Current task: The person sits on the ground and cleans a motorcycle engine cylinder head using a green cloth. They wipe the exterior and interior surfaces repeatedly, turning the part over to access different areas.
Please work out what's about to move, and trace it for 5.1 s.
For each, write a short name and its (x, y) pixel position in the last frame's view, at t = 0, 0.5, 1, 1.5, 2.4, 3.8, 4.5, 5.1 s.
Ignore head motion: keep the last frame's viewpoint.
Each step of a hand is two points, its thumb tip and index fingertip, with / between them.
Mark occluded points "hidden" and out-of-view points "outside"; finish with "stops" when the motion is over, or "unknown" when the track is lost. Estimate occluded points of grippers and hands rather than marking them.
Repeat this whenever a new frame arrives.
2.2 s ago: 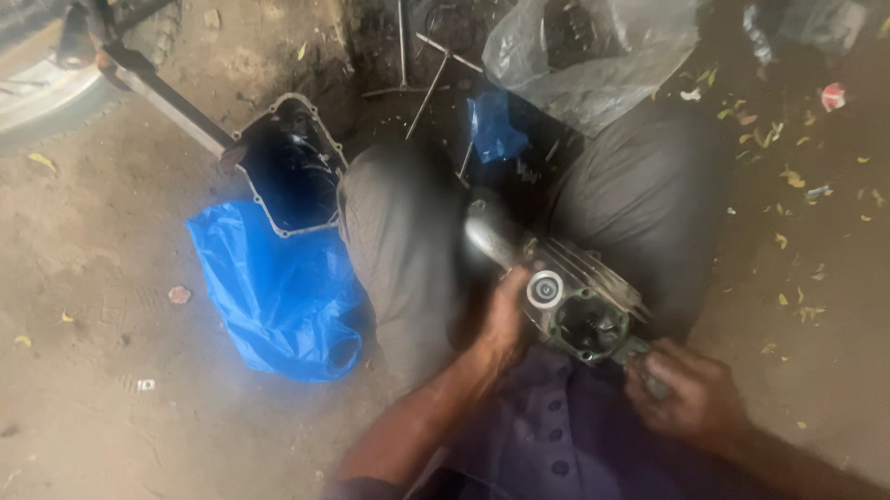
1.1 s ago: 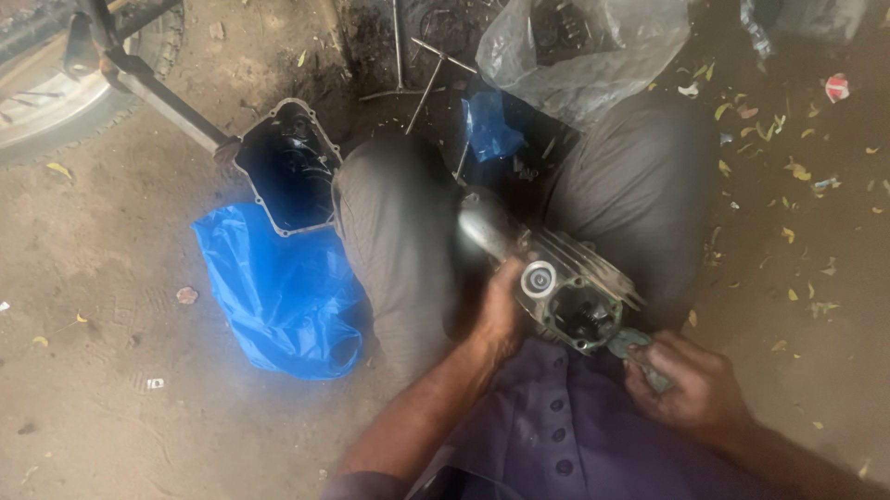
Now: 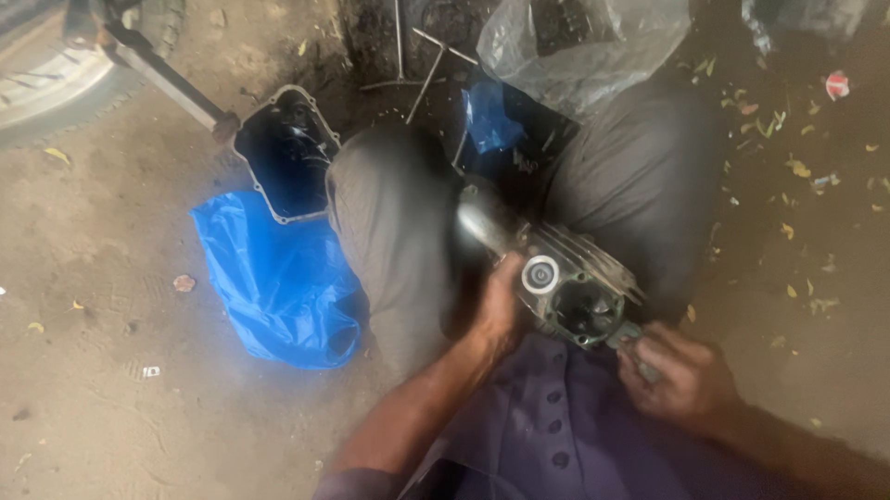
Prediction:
finned metal cylinder head: (573, 292) (571, 292) (560, 288) (569, 297) (571, 283) (546, 280) (557, 272) (556, 271)
left hand: (519, 255)/(541, 255) (520, 252)/(541, 254) (505, 253)/(537, 258) (511, 260)/(539, 264) (518, 245)/(553, 254) (496, 239)/(529, 242) (512, 232)/(555, 232) (510, 232)/(552, 237)
right hand: (624, 365)/(630, 356) (621, 366)/(628, 356) (628, 372)/(636, 360) (625, 372)/(627, 359) (635, 364)/(639, 350) (660, 371)/(652, 353) (629, 316)/(624, 298) (630, 311)/(621, 289)

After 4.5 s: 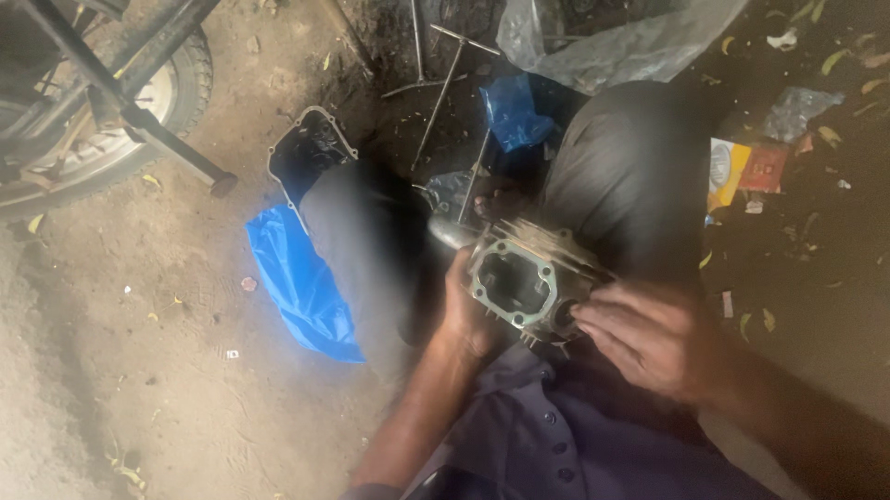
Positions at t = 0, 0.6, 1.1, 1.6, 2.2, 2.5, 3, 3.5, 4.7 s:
finned metal cylinder head: (526, 281) (527, 279) (528, 280) (527, 281) (522, 284) (515, 278) (524, 277) (533, 274) (547, 283)
green cloth: hidden hidden hidden hidden (632, 364) (657, 372) (676, 385) (648, 384) (620, 350)
left hand: (479, 239)/(524, 239) (478, 239)/(524, 242) (480, 238)/(525, 245) (474, 242)/(526, 248) (465, 244)/(510, 240) (457, 243)/(495, 240) (463, 243)/(505, 235) (473, 240)/(515, 234) (486, 252)/(517, 247)
right hand: (585, 336)/(580, 317) (581, 333)/(570, 310) (580, 325)/(574, 308) (586, 322)/(582, 307) (635, 392)/(635, 353) (669, 399)/(660, 352) (695, 394)/(664, 340) (658, 407)/(640, 373) (621, 393)/(620, 349)

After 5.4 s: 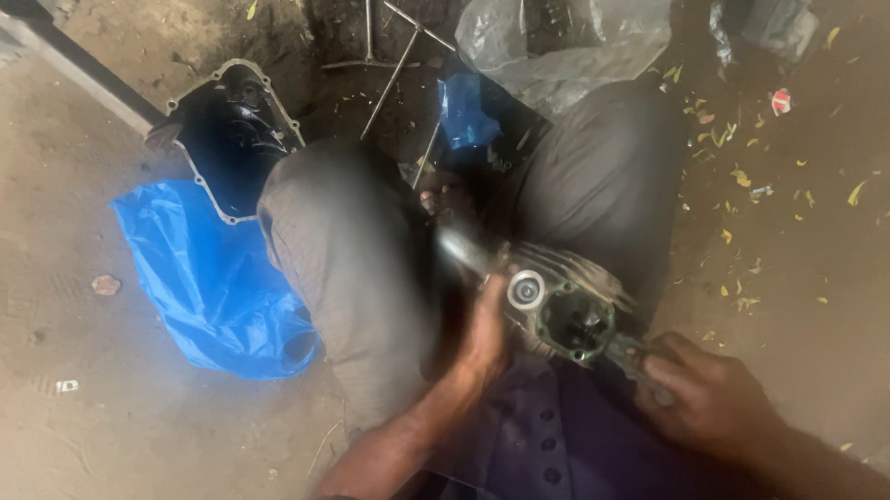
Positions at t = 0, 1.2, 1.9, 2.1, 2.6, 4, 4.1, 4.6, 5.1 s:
green cloth: (637, 365) (624, 372) (631, 378) (627, 384) (627, 382) (624, 379) (624, 379) (629, 381) (631, 373)
right hand: (647, 390)/(635, 363) (625, 398)/(621, 371) (632, 396)/(624, 373) (630, 401)/(622, 375) (636, 394)/(630, 387) (625, 399)/(624, 384) (627, 398)/(624, 382) (632, 410)/(635, 384) (634, 409)/(632, 373)

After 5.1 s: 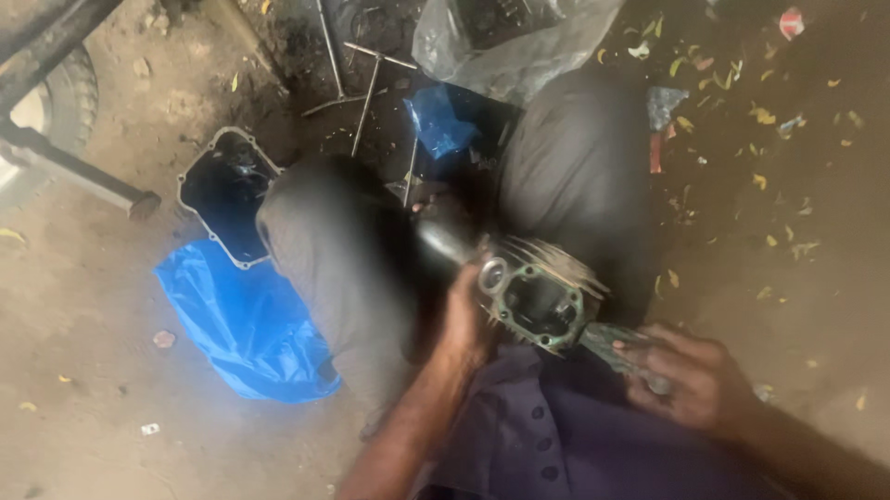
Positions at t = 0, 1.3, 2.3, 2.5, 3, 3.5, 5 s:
finned metal cylinder head: (537, 293) (513, 295) (509, 287) (511, 284) (514, 286) (519, 284) (535, 278)
green cloth: (622, 350) (618, 354) hidden hidden (602, 339) stops
left hand: (480, 257)/(509, 257) (455, 256)/(493, 250) (461, 255)/(504, 252) (463, 253)/(507, 251) (462, 251)/(504, 248) (462, 254)/(502, 251) (470, 253)/(499, 247)
right hand: (631, 385)/(621, 349) (642, 375)/(625, 353) (581, 335)/(562, 311) (582, 335)/(566, 312) (611, 327)/(608, 310) (588, 317)/(581, 304) (589, 318)/(592, 303)

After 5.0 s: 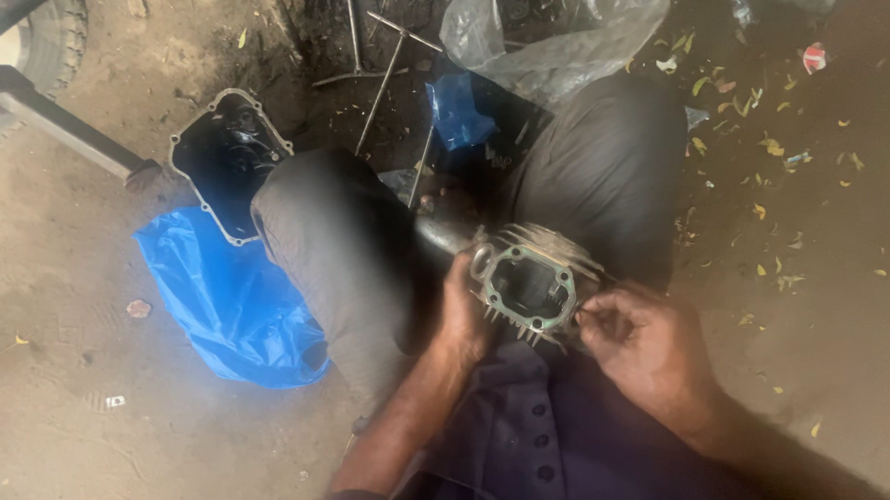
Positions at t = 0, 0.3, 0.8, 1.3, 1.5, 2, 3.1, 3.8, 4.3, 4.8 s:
right hand: (586, 327)/(590, 312) (586, 333)/(588, 316) (615, 346)/(609, 326) (601, 338)/(601, 315) (603, 343)/(614, 310) (598, 343)/(611, 315) (591, 339)/(607, 308) (600, 336)/(609, 317) (594, 334)/(597, 319) (589, 333)/(598, 316)

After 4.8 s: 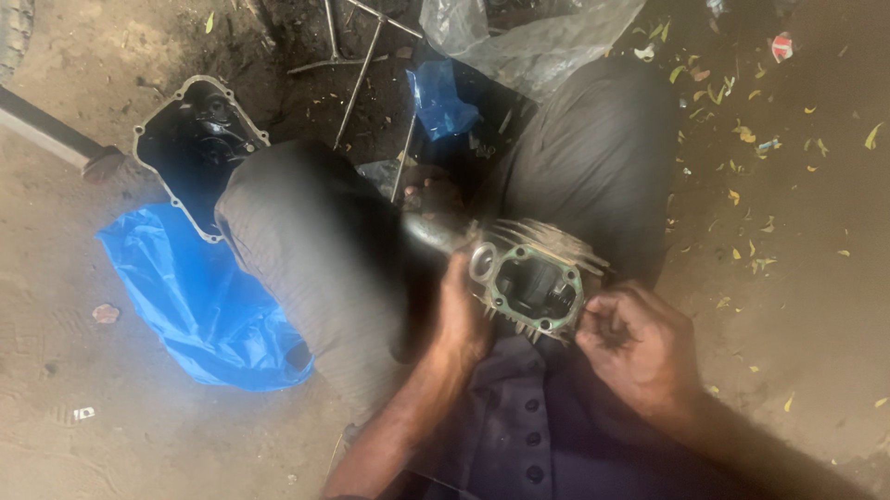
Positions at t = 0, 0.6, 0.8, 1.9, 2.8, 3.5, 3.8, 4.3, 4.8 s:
finned metal cylinder head: (535, 279) (524, 275) (522, 278) (528, 281) (530, 284) (529, 283) (519, 281) (501, 277) (499, 281)
left hand: (468, 246)/(499, 242) (455, 242)/(493, 233) (453, 243)/(492, 236) (455, 252)/(485, 245) (457, 252)/(488, 243) (456, 253)/(484, 244) (451, 249)/(482, 245) (439, 247)/(477, 235) (443, 245)/(483, 231)
right hand: (586, 321)/(595, 303) (588, 315)/(595, 298) (598, 317)/(599, 301) (591, 314)/(605, 292) (588, 317)/(598, 302) (588, 314)/(598, 287) (617, 317)/(627, 289) (611, 354)/(604, 315) (643, 348)/(653, 318)

